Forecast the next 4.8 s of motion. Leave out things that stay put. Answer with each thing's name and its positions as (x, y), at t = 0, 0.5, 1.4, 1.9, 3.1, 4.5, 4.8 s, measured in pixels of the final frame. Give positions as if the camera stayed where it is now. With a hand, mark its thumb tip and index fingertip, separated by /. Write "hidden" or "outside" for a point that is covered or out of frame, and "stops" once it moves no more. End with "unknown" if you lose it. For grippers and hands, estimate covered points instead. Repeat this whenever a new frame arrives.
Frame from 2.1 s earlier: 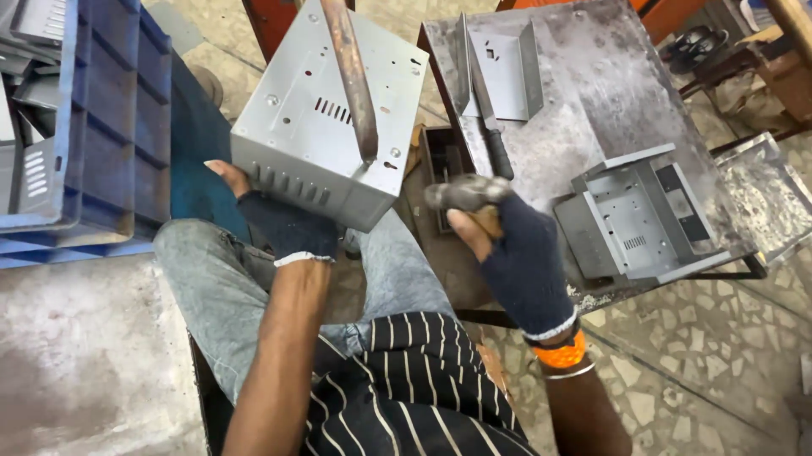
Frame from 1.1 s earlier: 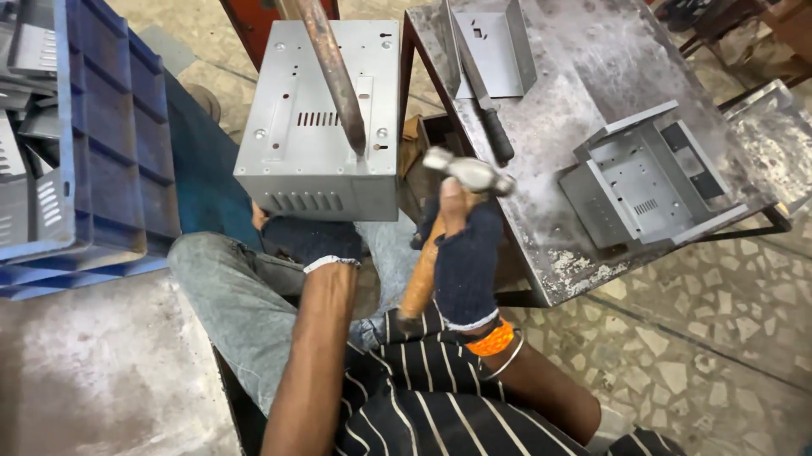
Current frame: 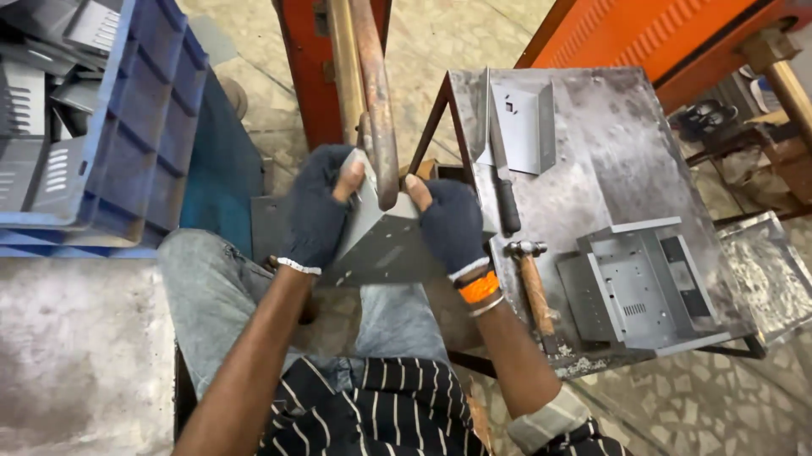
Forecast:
grey sheet-metal enclosure with louvered sides: (381, 234) (445, 181) (426, 158) (431, 171) (297, 166) (303, 155) (299, 164)
left hand: (352, 162)/(348, 162) (375, 220)/(357, 134) (362, 195)/(342, 120) (298, 168)/(358, 146) (368, 153)/(342, 159) (371, 163)/(343, 165) (368, 175)/(343, 177)
right hand: (408, 181)/(417, 199) (409, 170)/(430, 194) (397, 158)/(414, 170) (396, 165)/(417, 184) (395, 203)/(416, 135) (388, 205)/(414, 142) (384, 216)/(408, 154)

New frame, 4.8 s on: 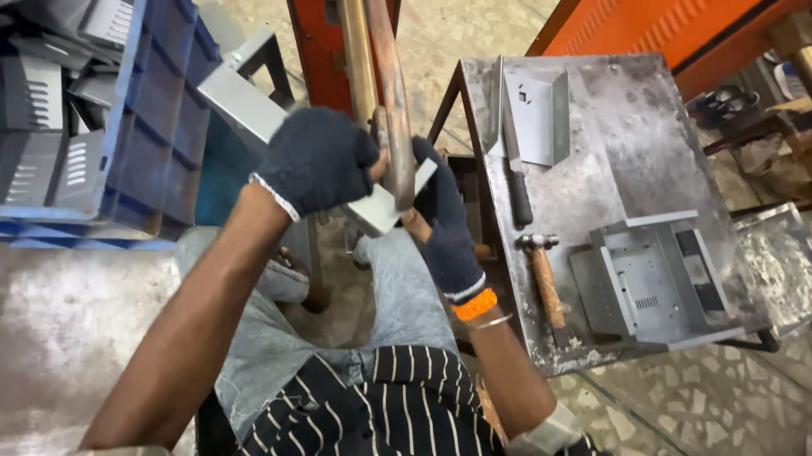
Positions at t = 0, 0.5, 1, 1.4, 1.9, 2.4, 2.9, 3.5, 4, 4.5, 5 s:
grey sheet-metal enclosure with louvered sides: (311, 152) (305, 140) (296, 127) (276, 178) (461, 382) (807, 290) (778, 279) (709, 300) stops
long flat file with black handle: (513, 152) (513, 152) (513, 152) (513, 152) (513, 152) (513, 152) (513, 152) (523, 152) (418, 228) (404, 243) (408, 268)
left hand: (381, 165)/(355, 167) (375, 147)/(357, 146) (380, 158)/(368, 156) (369, 180)/(347, 181) (498, 317)/(465, 333) (595, 364)/(619, 352) (565, 348)/(561, 341) (324, 199)/(333, 197) (382, 106)/(401, 98) (370, 125)/(391, 108) (385, 138)/(405, 143)
right hand: (398, 207)/(422, 143) (456, 161)/(427, 125) (459, 163)/(399, 156) (435, 203)/(425, 175) (556, 264)/(522, 262) (661, 278)/(702, 274) (603, 230)/(624, 217) (506, 183)/(503, 179) (410, 288)/(402, 270) (400, 290)/(388, 270) (414, 288)/(389, 307)

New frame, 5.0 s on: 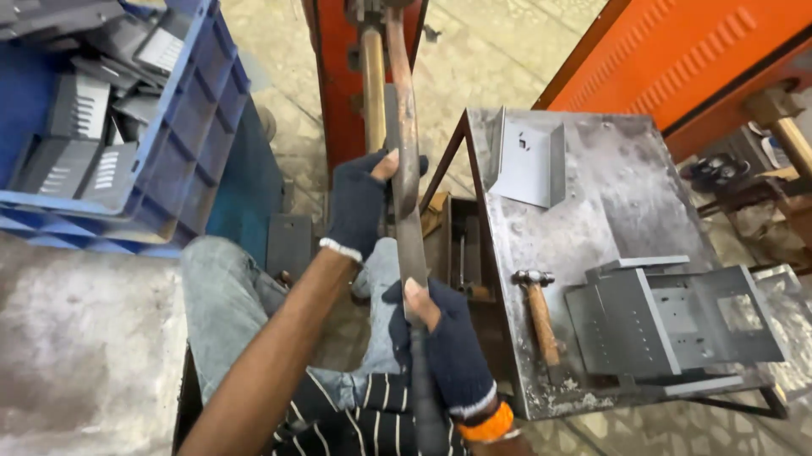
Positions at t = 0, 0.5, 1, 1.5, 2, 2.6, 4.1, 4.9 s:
long flat file with black handle: (410, 260) (415, 223) (407, 218) (430, 221) (520, 193) (480, 177) stops
grey perforated sheet-metal chassis: hidden hidden hidden hidden hidden outside (125, 131) (180, 153)
left hand: (395, 148)/(413, 155) (398, 130)/(413, 141) (390, 119)/(399, 128) (387, 112)/(408, 117) (368, 144)/(389, 140) (185, 205)/(175, 194) (47, 83)/(52, 60) (104, 66)/(105, 60)
right hand: (414, 282)/(390, 301) (421, 272)/(390, 290) (407, 255)/(386, 279) (431, 257)/(407, 273) (509, 218)/(505, 220) (434, 233)/(432, 214) (122, 157)/(148, 124) (183, 164)/(217, 136)

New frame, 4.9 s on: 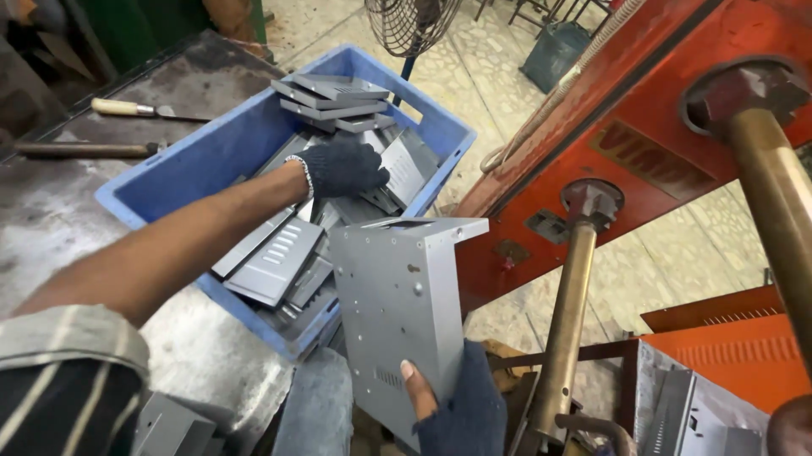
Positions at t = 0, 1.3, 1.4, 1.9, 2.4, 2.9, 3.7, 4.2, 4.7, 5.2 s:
grey perforated sheet-metal chassis: (400, 323) (411, 327) (417, 327) (444, 328) hidden outside outside outside outside outside
grey louvered side panel: hidden (334, 177) (330, 202) (275, 233) (414, 422) outside outside outside outside outside
stack of grey louvered panels: (330, 101) (334, 198) (330, 227) (299, 270) stops
left hand: (369, 183)/(373, 178) (330, 218)/(340, 217) (319, 246)/(323, 242) (223, 248)/(219, 208) (412, 380)/(438, 410) outside outside outside outside outside
right hand: (411, 362)/(450, 337) (417, 364)/(453, 350) (419, 368)/(453, 359) (451, 448)/(502, 421) unknown

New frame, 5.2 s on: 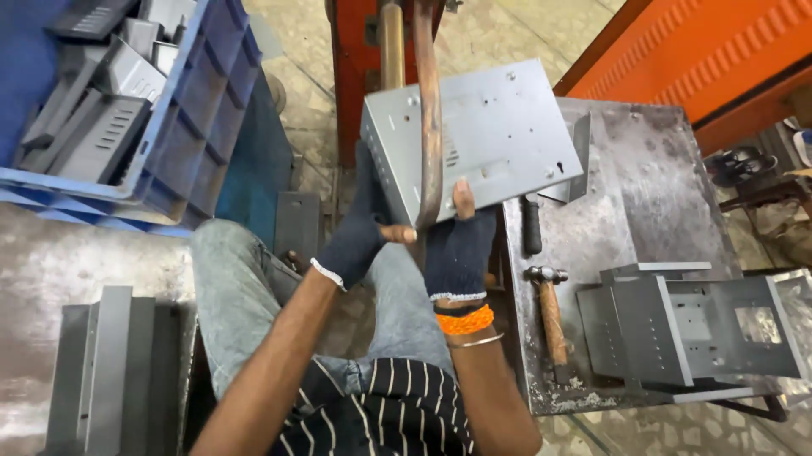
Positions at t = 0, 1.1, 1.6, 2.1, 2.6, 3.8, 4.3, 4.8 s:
grey perforated sheet-metal chassis: (473, 142) (434, 144) (462, 145) (472, 138) (471, 120) (432, 124) (416, 123) (469, 155)
grey louvered side panel: (384, 165) (399, 222) (435, 228) (447, 232) (460, 210) (421, 220) (394, 214) (433, 229)
left hand: (416, 239)/(362, 141) (344, 182)/(348, 151) (381, 192)/(398, 179) (384, 203)/(401, 194) (408, 202)/(411, 172) (369, 214)/(350, 166) (339, 207)/(330, 172) (403, 206)/(376, 167)
right hand: (462, 187)/(463, 162) (483, 176)/(466, 160) (504, 165)/(485, 148) (506, 167)/(497, 147) (517, 131)/(495, 122) (475, 139)/(462, 129) (471, 145)/(451, 133) (505, 185)/(496, 168)

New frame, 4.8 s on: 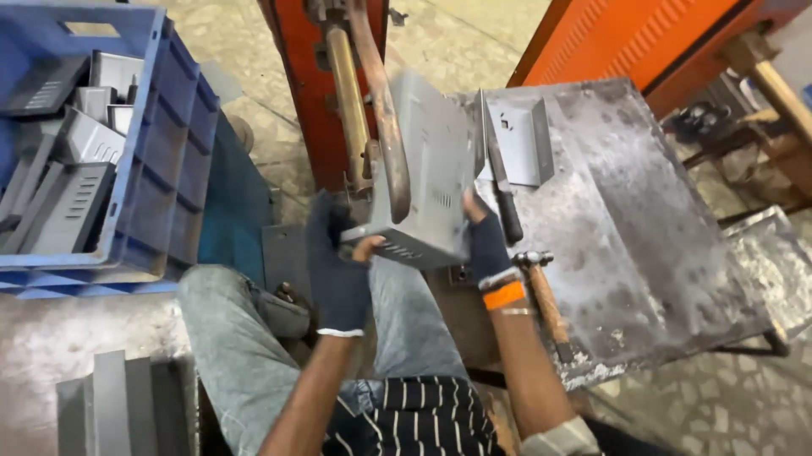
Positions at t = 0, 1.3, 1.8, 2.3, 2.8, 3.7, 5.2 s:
grey perforated sheet-metal chassis: (425, 171) (449, 199) (444, 183) (449, 220) (289, 241) (294, 192) (384, 302)
grey louvered side panel: (403, 248) (367, 222) (360, 208) (361, 240) (216, 196) (229, 146) (308, 269)
left hand: (369, 232)/(336, 199) (380, 237)/(355, 172) (338, 204)/(350, 163) (281, 227)/(331, 200) (344, 209)/(325, 237) (365, 190)/(346, 199) (452, 289)/(430, 307)
right hand: (466, 193)/(455, 178) (408, 205)/(423, 213) (407, 187)/(419, 192) (408, 205)/(428, 226) (425, 239)/(424, 198) (387, 227)/(402, 173) (500, 248)/(477, 272)

